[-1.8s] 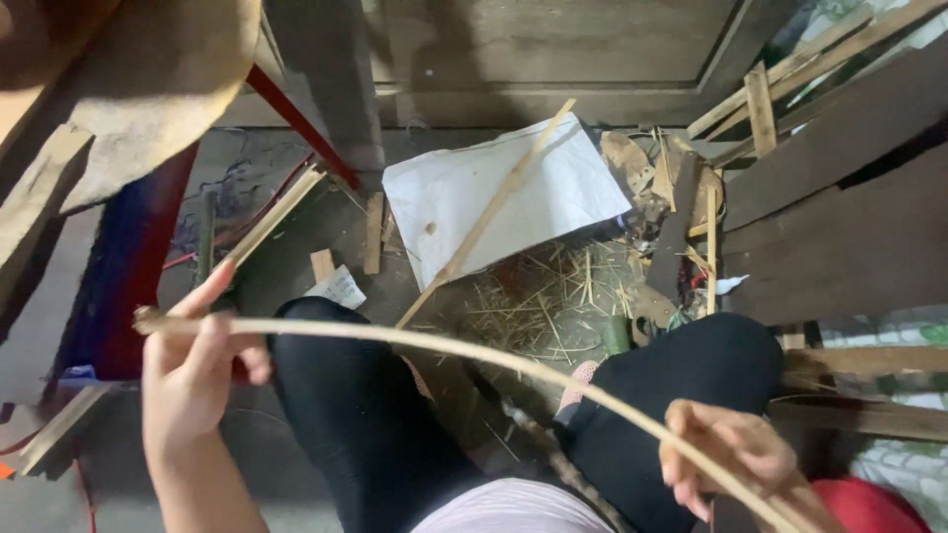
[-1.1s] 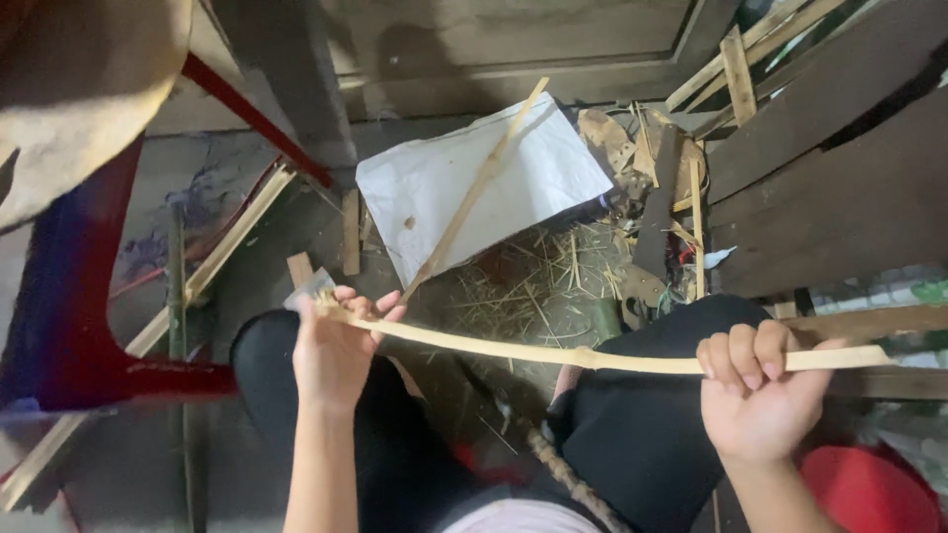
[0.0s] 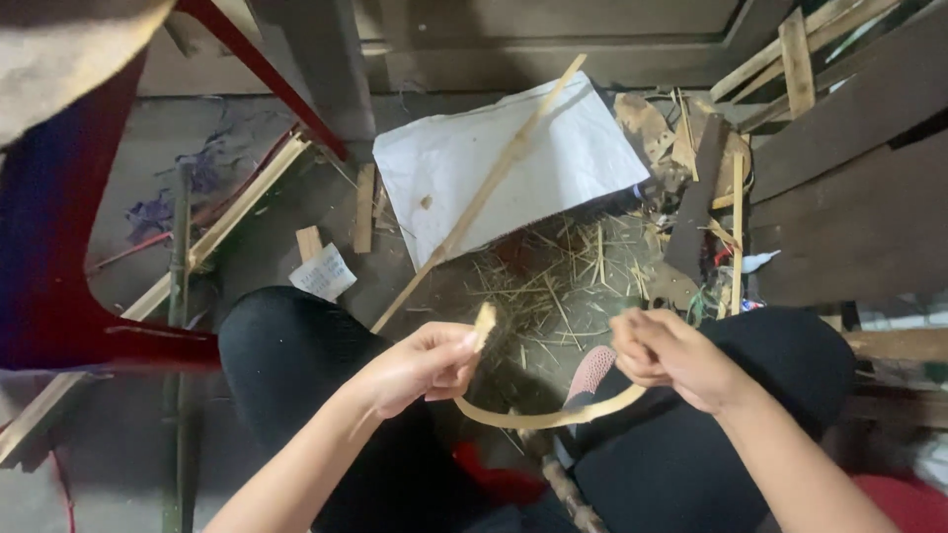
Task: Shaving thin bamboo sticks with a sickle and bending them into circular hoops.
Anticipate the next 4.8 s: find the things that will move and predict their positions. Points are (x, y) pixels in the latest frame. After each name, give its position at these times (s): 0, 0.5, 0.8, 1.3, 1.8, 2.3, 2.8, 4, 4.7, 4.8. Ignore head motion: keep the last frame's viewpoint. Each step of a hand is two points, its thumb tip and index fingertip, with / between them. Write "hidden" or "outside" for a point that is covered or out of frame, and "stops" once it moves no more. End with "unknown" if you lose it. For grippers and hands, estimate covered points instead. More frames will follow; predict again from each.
thin flexible bamboo strip: (548, 420) (528, 402) (527, 401) (522, 405) (522, 407) (523, 407) (522, 396) (505, 392) (519, 402) (518, 398)
left hand: (477, 335)/(456, 378) (512, 371)/(478, 406) (512, 372)/(476, 405) (513, 382)/(520, 397) (509, 392)/(525, 400) (510, 394)/(521, 404) (504, 393)/(520, 400) (508, 359)/(516, 374) (502, 250)/(506, 271) (488, 249)/(509, 252)
right hand: (632, 303)/(647, 361) (547, 338)/(592, 378) (550, 358)/(545, 390) (541, 364)/(550, 409) (548, 365)/(508, 352) (542, 376)/(521, 375) (547, 376)/(513, 352) (524, 348)/(565, 389) (559, 277)/(577, 320) (572, 268)/(583, 310)

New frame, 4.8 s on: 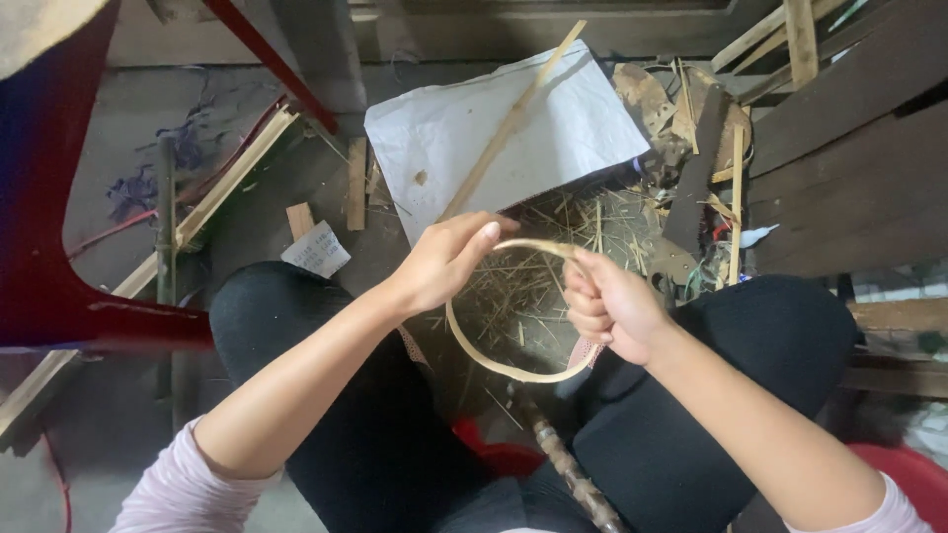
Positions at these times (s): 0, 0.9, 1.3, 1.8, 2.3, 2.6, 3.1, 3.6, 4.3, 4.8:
thin flexible bamboo strip: (521, 376) (529, 373) (553, 270) (577, 264) (539, 362) (535, 363) (543, 316) (536, 314) (537, 315) (541, 329)
left hand: (493, 222)/(515, 226) (494, 247)/(505, 239) (334, 184)/(350, 182) (314, 239)/(354, 205) (462, 259)/(438, 320) (497, 312)/(458, 360) (309, 222)/(325, 203) (327, 227)/(356, 294) (518, 348)/(517, 363) (520, 359)/(520, 380)
right hand: (579, 244)/(590, 287) (609, 230)/(604, 295) (827, 196)/(760, 209) (817, 200)/(769, 225) (631, 278)/(601, 328) (579, 322)/(581, 360) (774, 195)/(739, 219) (695, 256)/(713, 308) (543, 334)/(597, 357) (542, 344)/(604, 360)

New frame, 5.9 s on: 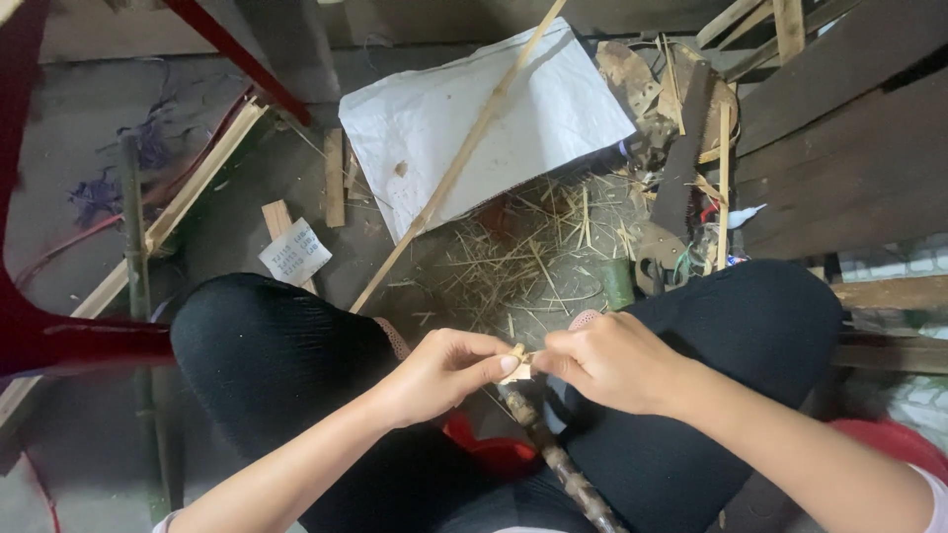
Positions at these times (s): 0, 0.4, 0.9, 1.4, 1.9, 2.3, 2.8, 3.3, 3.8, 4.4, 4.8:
thin flexible bamboo strip: (521, 363) (526, 361) (521, 361) (520, 373) (518, 361) (523, 312) (720, 216) (705, 277) (588, 324) (551, 323) (535, 312)
left hand: (511, 360)/(523, 368) (510, 366)/(520, 373) (508, 365)/(508, 378) (510, 356)/(509, 372) (520, 345)/(513, 361) (552, 259)/(549, 284) (527, 327)/(506, 247) (514, 293)/(503, 239) (493, 238)/(499, 267) (443, 251)/(450, 229) (532, 322)/(492, 360)
right hand: (532, 359)/(578, 372) (524, 377)/(565, 381) (523, 371)/(550, 377) (531, 360)/(571, 385) (529, 340)/(548, 386) (558, 280)/(565, 336) (887, 98)/(878, 121) (864, 164)/(880, 190) (701, 209)/(711, 241) (670, 224)/(651, 286) (541, 323)/(565, 370)

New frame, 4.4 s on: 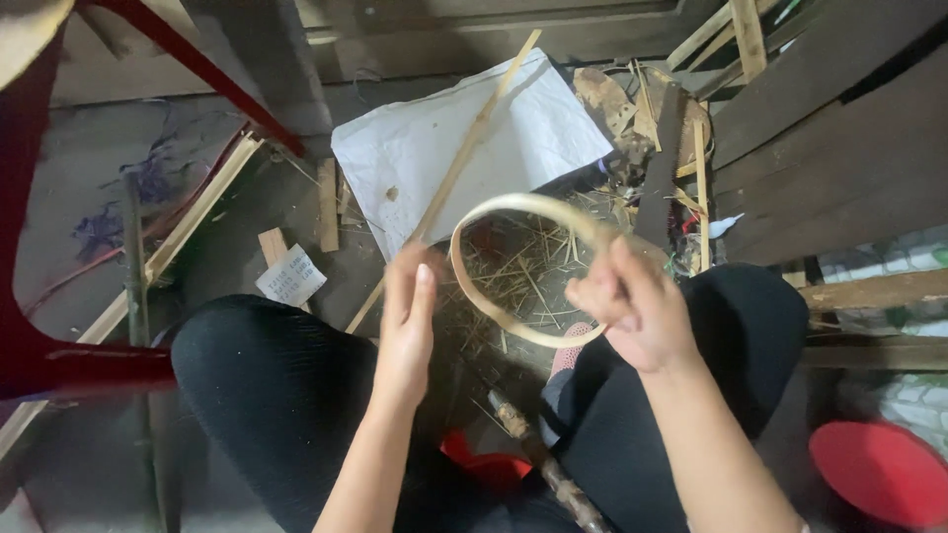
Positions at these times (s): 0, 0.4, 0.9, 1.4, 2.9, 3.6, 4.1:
thin flexible bamboo strip: (526, 332) (508, 321) (504, 332) (516, 307) (347, 313) (415, 313) (432, 269)
purple plastic string: hidden hidden hidden hidden (516, 213) (549, 215) (520, 234)
left hand: (420, 268)/(428, 247) (504, 330)/(469, 369) (499, 374)/(476, 401) (503, 381)/(509, 397) (253, 299)/(292, 298) (420, 297)/(413, 294) (486, 262)/(482, 272)
right hand: (629, 233)/(615, 292) (516, 332)/(541, 376) (494, 346)/(535, 395) (496, 372)/(524, 391) (537, 197)/(528, 207) (600, 229)/(584, 223) (558, 276)/(542, 274)

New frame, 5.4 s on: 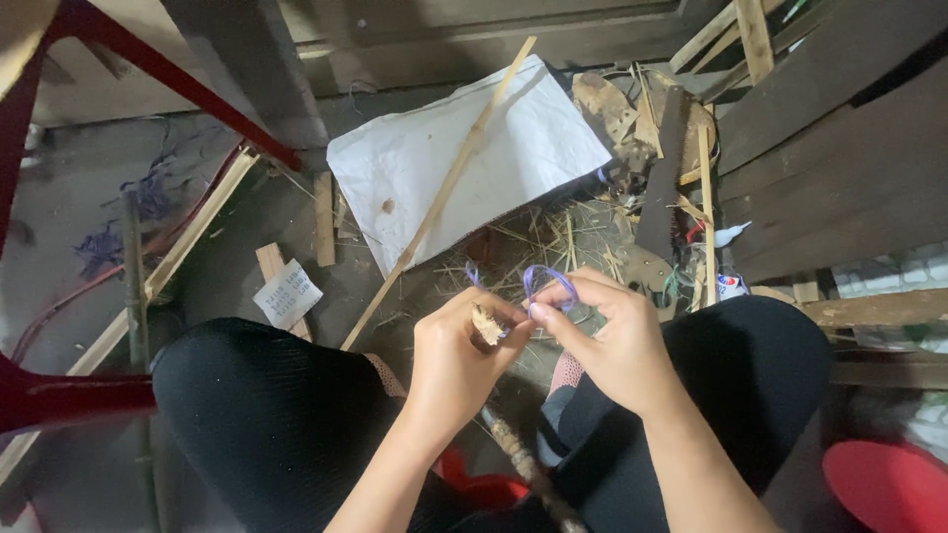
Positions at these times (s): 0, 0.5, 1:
thin flexible bamboo strip: (486, 327) (467, 316) (340, 294)
purple plastic string: (542, 289) (538, 283) (580, 215)
left hand: (523, 325)/(521, 326) (506, 312)/(506, 312) (328, 183)/(325, 180)
right hand: (537, 310)/(534, 308) (553, 298)/(548, 309) (868, 245)/(846, 223)

